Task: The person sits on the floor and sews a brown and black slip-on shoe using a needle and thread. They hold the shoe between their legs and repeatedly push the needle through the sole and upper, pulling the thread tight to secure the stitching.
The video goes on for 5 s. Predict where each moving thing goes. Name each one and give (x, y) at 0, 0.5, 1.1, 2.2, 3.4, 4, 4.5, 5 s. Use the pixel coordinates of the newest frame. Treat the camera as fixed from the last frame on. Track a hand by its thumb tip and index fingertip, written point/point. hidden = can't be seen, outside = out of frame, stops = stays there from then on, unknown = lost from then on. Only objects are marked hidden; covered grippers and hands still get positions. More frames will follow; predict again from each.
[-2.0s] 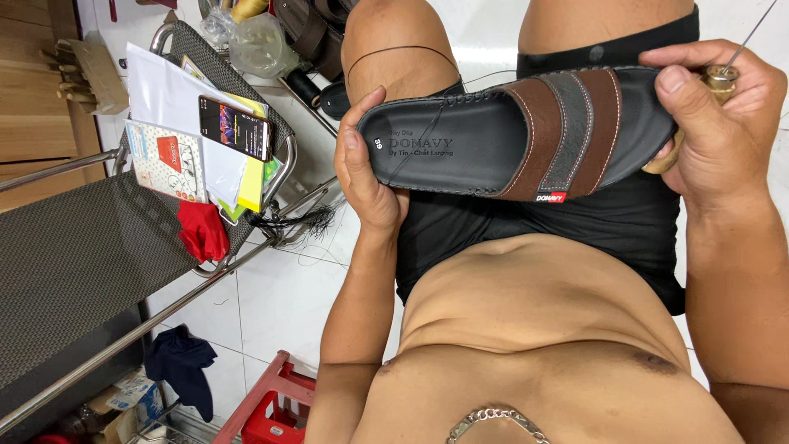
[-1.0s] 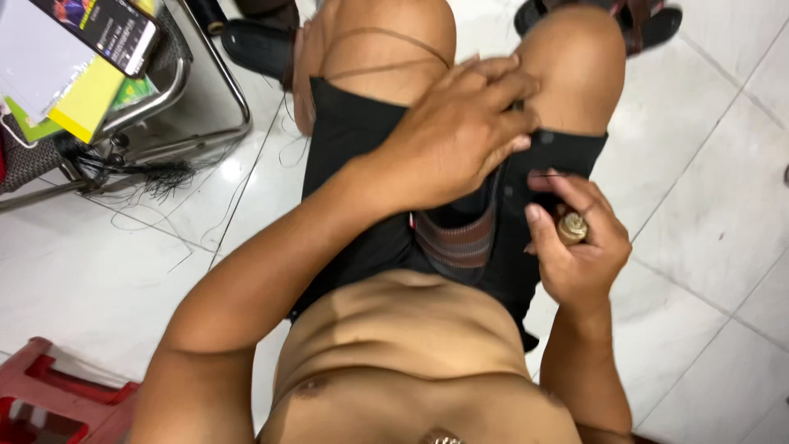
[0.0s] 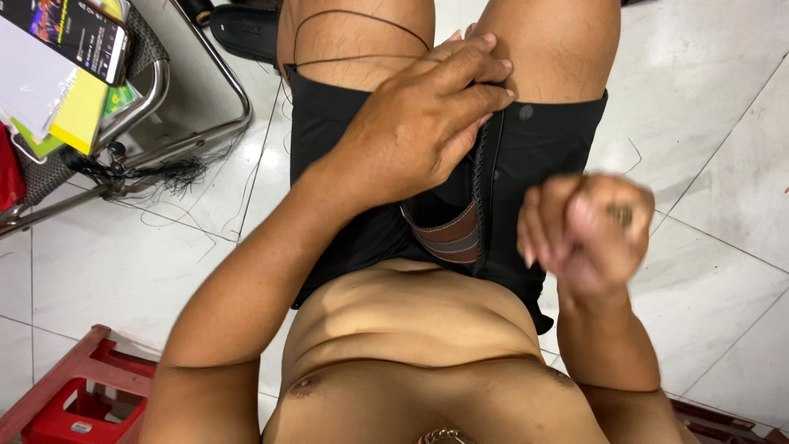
black and brown slide sandal: (462, 185) (457, 195) (451, 167) (466, 159) stops
brass-handled stitching awl: (619, 216) (737, 205) (532, 206) hidden (650, 252) (760, 184) (650, 158) outside
black sewing thread: (364, 15) (362, 20) (485, 159) (629, 205) (456, 140) (401, 134) (340, 151) (460, 157)
left hand: (485, 116)/(511, 105) (515, 139)/(503, 118) (440, 129)/(443, 98) (429, 171)/(406, 183) (402, 278)/(396, 208) (287, 356)/(282, 353) outside (395, 169)/(371, 81)
right hand: (579, 210)/(583, 244) (742, 215)/(703, 176) (510, 209)/(500, 181) unknown

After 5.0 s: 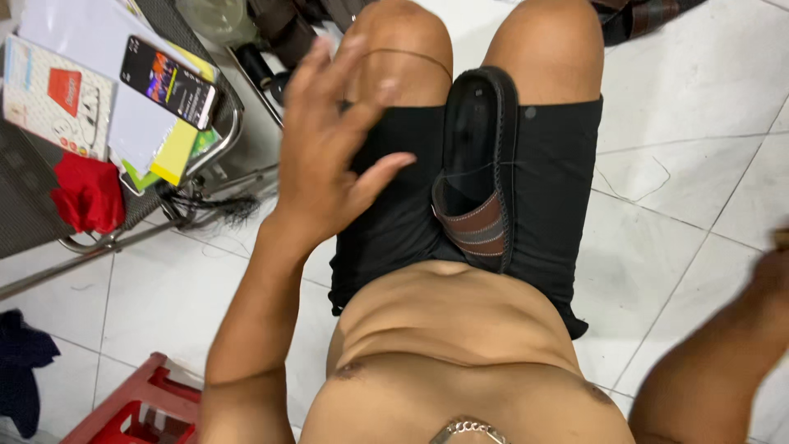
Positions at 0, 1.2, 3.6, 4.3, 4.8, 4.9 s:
black and brown slide sandal: (477, 166) (477, 181) (481, 159) (476, 171) (460, 171) (459, 169)
brass-handled stitching awl: (782, 237) hidden (568, 184) (552, 161) stops
black sewing thread: (475, 166) (522, 148) (335, 235) (455, 184) stops
left hand: (415, 158)/(395, 89) (531, 97)/(499, 97) (149, 259)/(148, 267) (484, 131)/(477, 84) (481, 93)/(476, 75) (482, 89)/(474, 78)
right hand: (722, 129)/(763, 116) (650, 193)/(628, 232) (578, 198)/(556, 168) (558, 177)/(523, 162) (556, 168)/(518, 167) (546, 175)/(518, 170)

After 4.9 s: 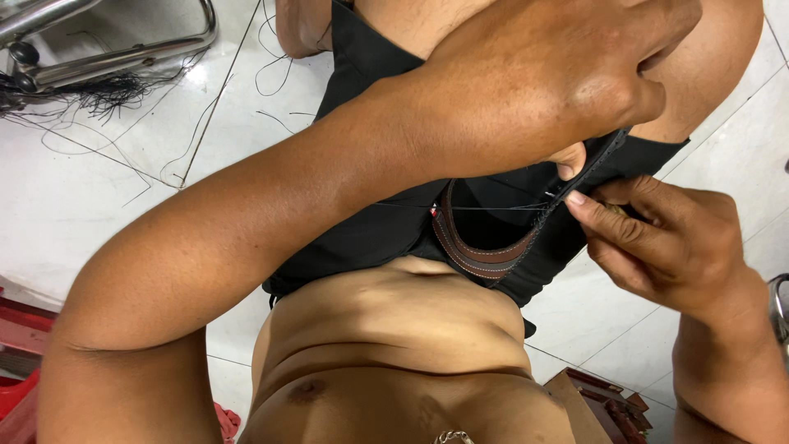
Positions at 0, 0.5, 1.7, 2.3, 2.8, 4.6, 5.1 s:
black and brown slide sandal: (515, 197) (508, 259) (587, 160) (581, 183) stops
brass-handled stitching awl: (616, 207) (630, 220) (602, 214) (619, 227) (636, 239) hidden (603, 237)
black sewing thread: (493, 207) hidden (551, 194) (531, 193) (561, 203) (498, 160) (548, 185)
left hand: (614, 106)/(618, 88) (692, 110)/(706, 96) (546, 252)/(541, 258) (526, 218)/(533, 194) (550, 225)/(546, 179) (296, 7)/outside (560, 242)/(613, 194)
right hand: (599, 217)/(575, 208) (608, 241)/(600, 226) (592, 226)/(569, 196) (603, 249)/(566, 201) (683, 232)/(615, 236) (733, 217)/(755, 215) (564, 216)/(564, 213)

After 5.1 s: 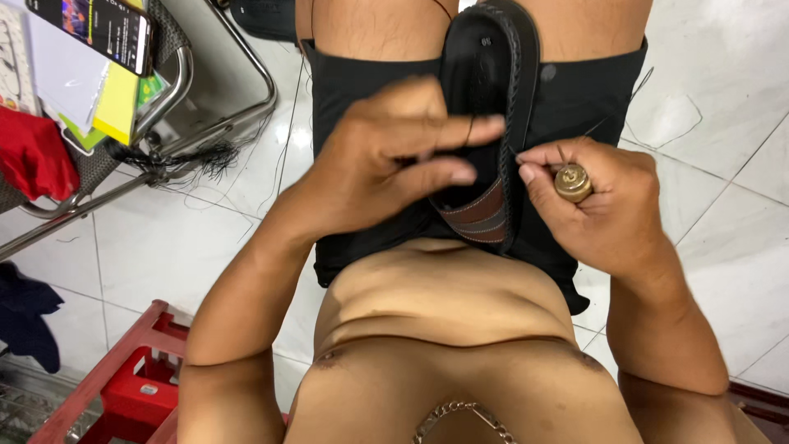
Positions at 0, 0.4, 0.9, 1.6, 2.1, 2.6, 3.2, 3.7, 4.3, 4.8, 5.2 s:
black and brown slide sandal: (489, 123) (489, 123) (489, 123) (466, 149) (494, 126) stops
brass-handled stitching awl: (572, 181) (576, 173) (583, 146) (583, 143) (574, 140) (571, 141) (596, 159) (668, 180) outside (677, 171) (589, 171)
black sewing thread: (493, 142) (502, 139) (357, 149) (458, 153) (480, 146) (486, 139) (515, 141) (498, 143) (689, 109) (445, 115) (532, 154)
left hand: (475, 183)/(496, 128) (495, 123)/(449, 91) (193, 141)/(174, 159) (518, 116)/(488, 40) (456, 132)/(442, 173) (488, 172)/(469, 141) (515, 176)/(495, 113) (472, 161)/(474, 153) (499, 159)/(484, 119) (276, 70)/(241, 28) (483, 215)/(499, 185)
right hand: (528, 169)/(527, 166) (522, 163)/(522, 169) (591, 161)/(551, 141) (589, 146)/(532, 140) (558, 143)/(527, 137) (554, 146)/(522, 133) (618, 146)/(570, 166) (587, 177)/(616, 160) (763, 105)/(753, 95) (751, 113)/(759, 92) (546, 158)/(551, 154)

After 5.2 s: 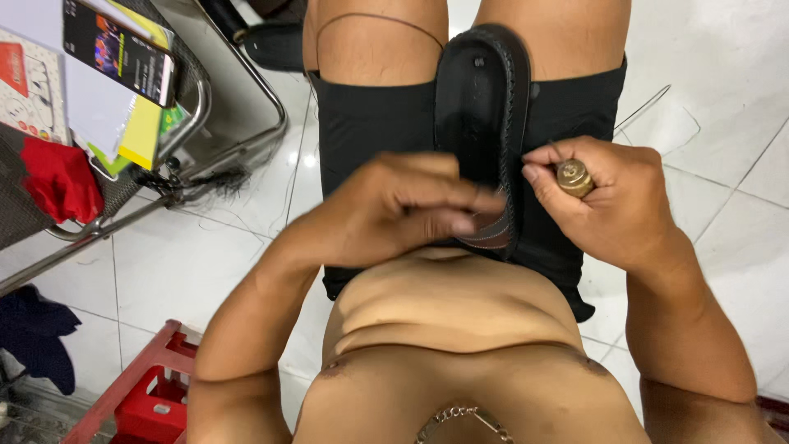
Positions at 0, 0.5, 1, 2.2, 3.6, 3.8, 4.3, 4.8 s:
black and brown slide sandal: (481, 138) (481, 138) (481, 138) (460, 155) (459, 150) (463, 158) (486, 135) (486, 135)
brass-handled stitching awl: (573, 176) (572, 166) (571, 141) (577, 148) (574, 146) (572, 150) (558, 139) (559, 142)
black sewing thread: (518, 163) (504, 143) (349, 155) (453, 156) (453, 156) (453, 156) (480, 146) (483, 141)
left hand: (470, 220)/(483, 192) (498, 141)/(463, 89) (212, 169)/(193, 183) (504, 131)/(490, 64) (502, 126)/(503, 50) (509, 133)/(501, 57) (458, 146)/(442, 171) (486, 157)/(476, 140)
right hand: (532, 166)/(536, 162) (521, 172)/(524, 174) (583, 154)/(540, 136) (613, 157)/(553, 143) (580, 151)/(519, 141) (576, 150)/(524, 152) (550, 145)/(518, 141) (542, 151)/(517, 140)

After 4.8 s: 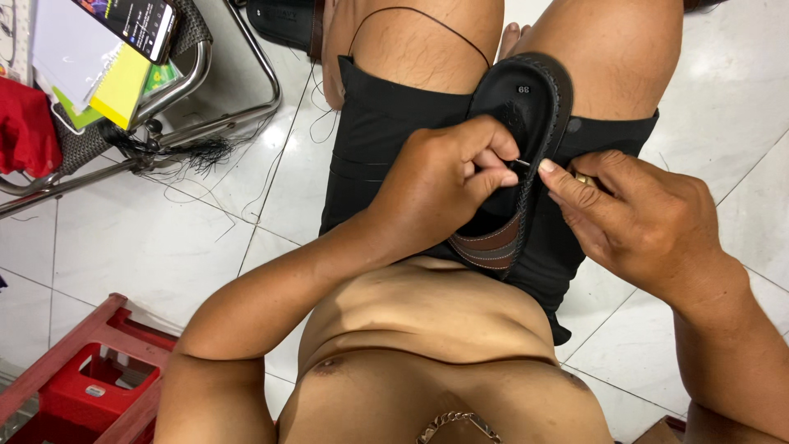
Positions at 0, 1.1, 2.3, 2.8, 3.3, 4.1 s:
brass-handled stitching awl: (583, 180) (642, 240) hidden hidden (605, 200) (541, 256)
black sewing thread: (508, 165) (506, 173) (694, 169) (452, 137) (548, 164) (538, 132)
left hand: (516, 184)/(511, 167) (472, 200)/(494, 187) (524, 190)/(511, 147) (371, 110)/(365, 79) (528, 189)/(558, 166) (519, 162)/(520, 96)
right hand: (562, 184)/(545, 171) (587, 245)/(614, 250) unknown

